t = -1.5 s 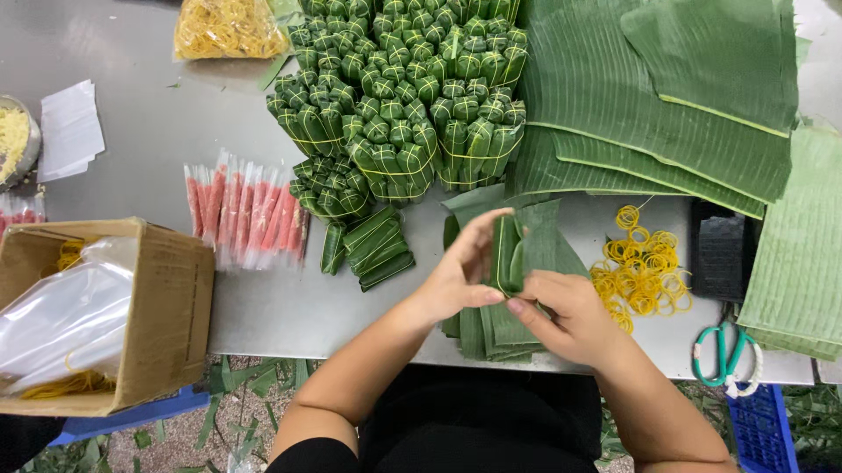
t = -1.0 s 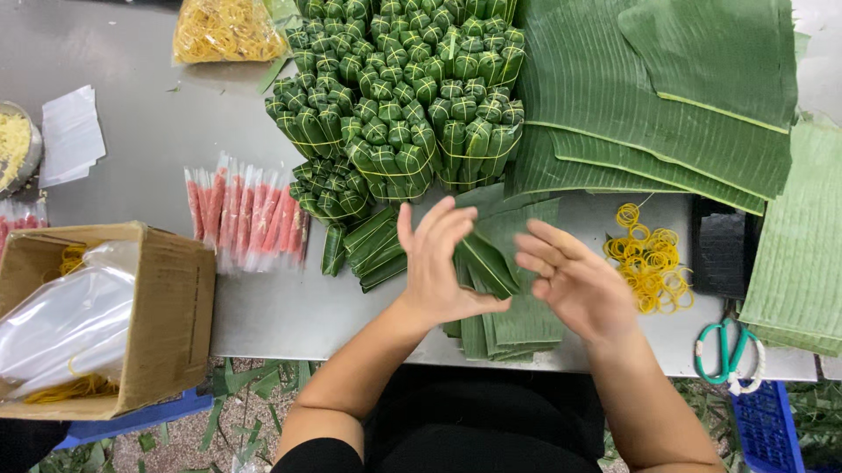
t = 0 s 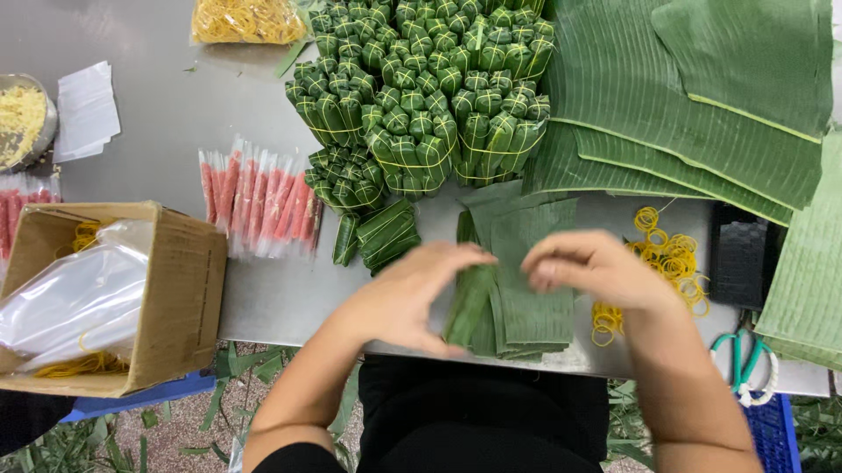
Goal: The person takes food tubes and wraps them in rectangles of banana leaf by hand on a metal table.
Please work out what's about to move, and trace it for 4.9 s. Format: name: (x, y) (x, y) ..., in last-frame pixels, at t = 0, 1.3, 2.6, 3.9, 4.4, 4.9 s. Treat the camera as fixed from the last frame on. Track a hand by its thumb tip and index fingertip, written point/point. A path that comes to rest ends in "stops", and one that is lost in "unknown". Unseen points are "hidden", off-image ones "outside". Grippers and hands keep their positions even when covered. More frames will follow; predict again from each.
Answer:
banana leaf wrapped roll: (470, 304) (401, 272) stops
banana leaf sheet: (750, 63) (620, 106) (501, 179) (532, 311) (547, 291) (505, 288)
left hand: (454, 349)/(481, 255) (522, 224)/(527, 193) (500, 210)/(503, 196) (551, 287)/(564, 282) (544, 328)/(550, 291) (492, 334)/(494, 311)
right hand: (555, 261)/(540, 257) (620, 188)/(641, 163) (734, 348)/(701, 345) (547, 319)/(544, 292) (570, 284)/(567, 267) (506, 297)/(497, 273)

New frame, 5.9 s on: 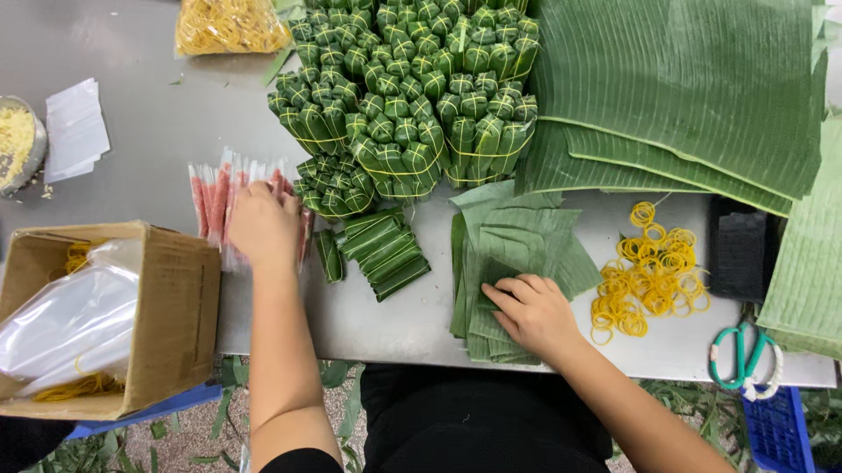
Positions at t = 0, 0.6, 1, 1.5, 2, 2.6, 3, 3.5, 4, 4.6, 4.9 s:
banana leaf sheet: (507, 286) (505, 287) (506, 296) (508, 293) (512, 279) (510, 250) (511, 285) (513, 289) (522, 279) (524, 241) (534, 279)
pink food tube in clear plastic: hidden (401, 276) (502, 277) (510, 287) hidden hidden hidden hidden hidden hidden hidden
left hand: (293, 200)/(272, 195) (436, 287)/(412, 270) (481, 269)/(487, 267) (494, 293)/(487, 284) (503, 290)/(500, 272) (488, 337)/(489, 315) (499, 311)/(507, 301) (503, 306)/(507, 290) (509, 288)/(515, 267) (526, 253)/(525, 227) (553, 284)/(556, 261)
right hand: (497, 315)/(485, 288) (505, 316)/(492, 284) (534, 302)/(528, 300) (527, 295)/(533, 287) (516, 296)/(518, 276) (519, 273)/(520, 252) (521, 313)/(518, 291) (515, 310)/(521, 284) (525, 291)/(528, 269) (538, 256)/(539, 228) (551, 273)/(536, 240)

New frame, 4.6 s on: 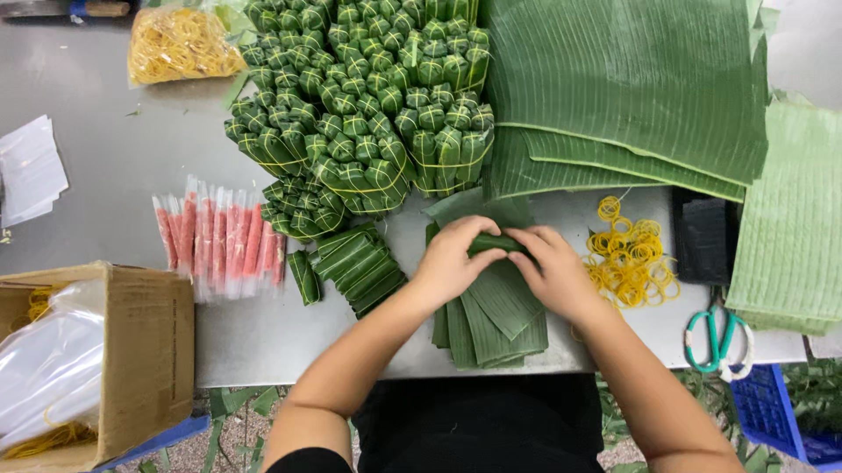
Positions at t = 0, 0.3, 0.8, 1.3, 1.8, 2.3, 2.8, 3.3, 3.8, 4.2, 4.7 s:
banana leaf sheet: (496, 244) (507, 281) (506, 269) (506, 287) (508, 304) (516, 297) (531, 307) (527, 303) (535, 312) (532, 311) (512, 285)
left hand: (499, 256)/(496, 231) (525, 285)/(527, 262) (523, 296)/(516, 243) (510, 305)/(516, 258) (506, 295)/(528, 317) (508, 350)/(514, 257) (510, 333)/(544, 277) (528, 348)/(527, 261) (527, 360)/(533, 267) (526, 357)/(528, 265) (510, 333)/(519, 248)
right hand: (511, 258)/(510, 230) (524, 273)/(507, 242) (508, 328)/(504, 268) (508, 315)/(507, 271) (509, 312)/(507, 291) (542, 340)/(516, 290) (550, 294)/(538, 281) (632, 271)/(635, 263) (669, 265)/(672, 266) (668, 269)/(671, 268) (536, 281)/(532, 276)

